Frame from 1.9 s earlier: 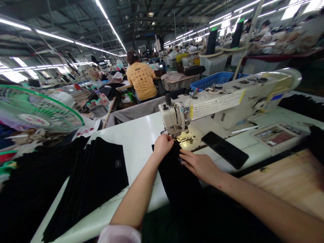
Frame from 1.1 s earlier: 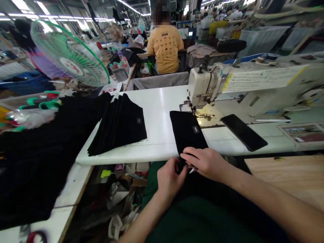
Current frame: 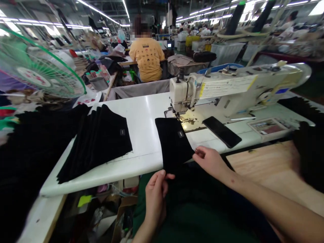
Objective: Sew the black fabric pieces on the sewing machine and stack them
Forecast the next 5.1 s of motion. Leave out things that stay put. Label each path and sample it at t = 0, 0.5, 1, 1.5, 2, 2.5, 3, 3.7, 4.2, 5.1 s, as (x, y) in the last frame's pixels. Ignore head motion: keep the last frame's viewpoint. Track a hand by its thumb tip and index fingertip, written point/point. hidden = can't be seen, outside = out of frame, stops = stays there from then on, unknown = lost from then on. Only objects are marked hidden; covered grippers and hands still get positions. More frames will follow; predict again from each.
black fabric piece with label: (174, 144) (175, 146) (172, 141) (172, 139) (170, 137) (166, 126) (164, 119) (162, 114) (158, 128) (112, 132)
small metal thread snips: (195, 161) (203, 149) (204, 147) (198, 156) (196, 160) (189, 144) (181, 132) (187, 140) (187, 140) (194, 136)
left hand: (165, 170)/(171, 176) (164, 170)/(170, 180) (192, 160)/(194, 158) (189, 157)/(190, 157) (185, 141)/(185, 133) (181, 134)/(183, 128) (180, 134)/(180, 128) (176, 126)/(177, 120) (157, 122)/(153, 123) unknown
right hand: (193, 156)/(196, 157) (193, 154)/(198, 160) (194, 153)/(201, 163) (197, 156)/(192, 152) (194, 154)/(192, 156) (188, 141)/(185, 141) (184, 131)/(180, 130) (188, 138)/(184, 135) (188, 139)/(183, 137) (194, 136)/(197, 137)

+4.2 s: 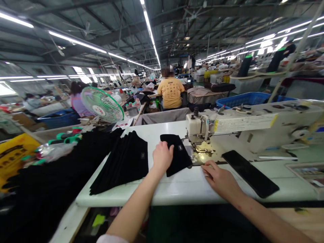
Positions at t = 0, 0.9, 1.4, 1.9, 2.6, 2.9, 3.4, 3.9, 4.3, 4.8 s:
black fabric piece with label: (176, 155) (137, 154) stops
black fabric piece with label: hidden outside outside outside (205, 181) (195, 164) (242, 221) (236, 225) (239, 219) (232, 206)
small metal thread snips: (207, 174) (214, 170) hidden hidden hidden (243, 169) (247, 182) (246, 186) (249, 181) (248, 174)
right hand: (208, 173)/(202, 169) (214, 171)/(217, 172) outside outside (225, 160)/(225, 151) (225, 171)/(227, 171) (224, 189)/(224, 184) (231, 201)/(225, 193) (234, 182)/(234, 180) (225, 175)/(231, 174)

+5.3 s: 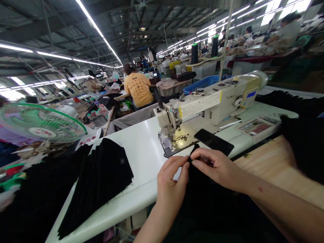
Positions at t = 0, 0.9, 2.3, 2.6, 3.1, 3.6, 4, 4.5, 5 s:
black fabric piece with label: (197, 186) (178, 178) (177, 178) (176, 172) (175, 170) (175, 171) (173, 167) (171, 165) (167, 164)
small metal thread snips: (207, 161) (212, 154) hidden hidden hidden (178, 156) (179, 154) (183, 203) (176, 195)
left hand: (187, 163)/(191, 157) (156, 155)/(158, 156) (169, 144)/(170, 147) (170, 142)/(170, 144) (169, 141)/(169, 143) (168, 140)/(169, 143) (166, 137)/(166, 138) (171, 204)/(165, 201) (168, 194)/(172, 201)
right hand: (193, 162)/(191, 165) (199, 158)/(199, 159) (181, 158)/(177, 151) (181, 156)/(175, 154) (180, 154)/(174, 151) (180, 154)/(174, 150) (180, 153)/(174, 149) (176, 196)/(169, 188) (174, 188)/(166, 188)

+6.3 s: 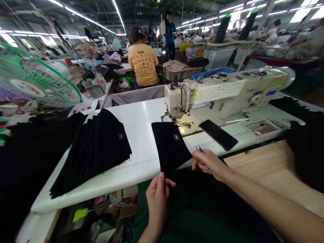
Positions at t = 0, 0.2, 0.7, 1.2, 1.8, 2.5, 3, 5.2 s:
black fabric piece with label: (170, 146) (170, 146) (170, 145) (170, 143) (166, 133) (163, 120) (161, 118) hidden
small metal thread snips: (199, 149) (198, 150) (199, 150) (195, 166) (189, 150) (179, 134) (185, 144) (318, 138)
left hand: (164, 171)/(173, 183) (159, 172)/(168, 184) (185, 160)/(186, 161) (185, 150)/(186, 139) (179, 138)/(179, 129) (178, 133)/(177, 133) (175, 129)/(174, 126) unknown
right hand: (191, 155)/(194, 163) (190, 155)/(192, 161) (191, 155)/(193, 163) (193, 160)/(190, 161) (188, 147)/(183, 146) (179, 133)/(179, 133) (185, 142)/(182, 139) (309, 138)/(309, 145)

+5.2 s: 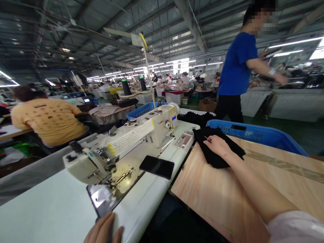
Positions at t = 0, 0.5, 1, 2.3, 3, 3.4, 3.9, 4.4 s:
black fabric piece with label: (218, 147) (218, 148) (212, 144) outside outside outside outside outside
small metal thread snips: (208, 139) (217, 140) hidden hidden hidden hidden (153, 194) (139, 207)
right hand: (205, 141)/(208, 144) (211, 142)/(214, 147) (200, 138)/(198, 139) (134, 222)/(135, 219) (131, 231)/(141, 224) (134, 230)/(136, 234) (136, 211)/(136, 210) (119, 223)/(118, 216)

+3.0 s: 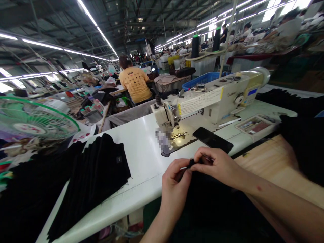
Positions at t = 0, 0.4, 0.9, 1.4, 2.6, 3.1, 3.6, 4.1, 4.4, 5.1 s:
black fabric piece with label: (200, 189) (200, 191) (179, 180) (182, 179) (173, 169) (173, 168) (169, 166) (167, 165) (164, 165) (164, 165)
small metal thread snips: hidden hidden (213, 153) (198, 155) (175, 154) (175, 155) (189, 195) (178, 190) (176, 204) (180, 190)
left hand: (192, 169)/(194, 164) (189, 167)/(193, 161) (153, 163)/(157, 163) (178, 157)/(182, 157) (165, 138)/(166, 140) (165, 137)/(166, 139) (163, 189)/(162, 189) (171, 194)/(169, 196) (167, 194)/(170, 201) (167, 196)/(169, 196)
right hand: (190, 166)/(196, 167) (193, 167)/(194, 170) (197, 157)/(194, 156) (183, 157)/(181, 152) (175, 157)/(173, 151) (175, 156)/(172, 150) (181, 188)/(173, 182) (176, 188)/(173, 189) (175, 191)/(163, 189) (173, 185)/(164, 185)

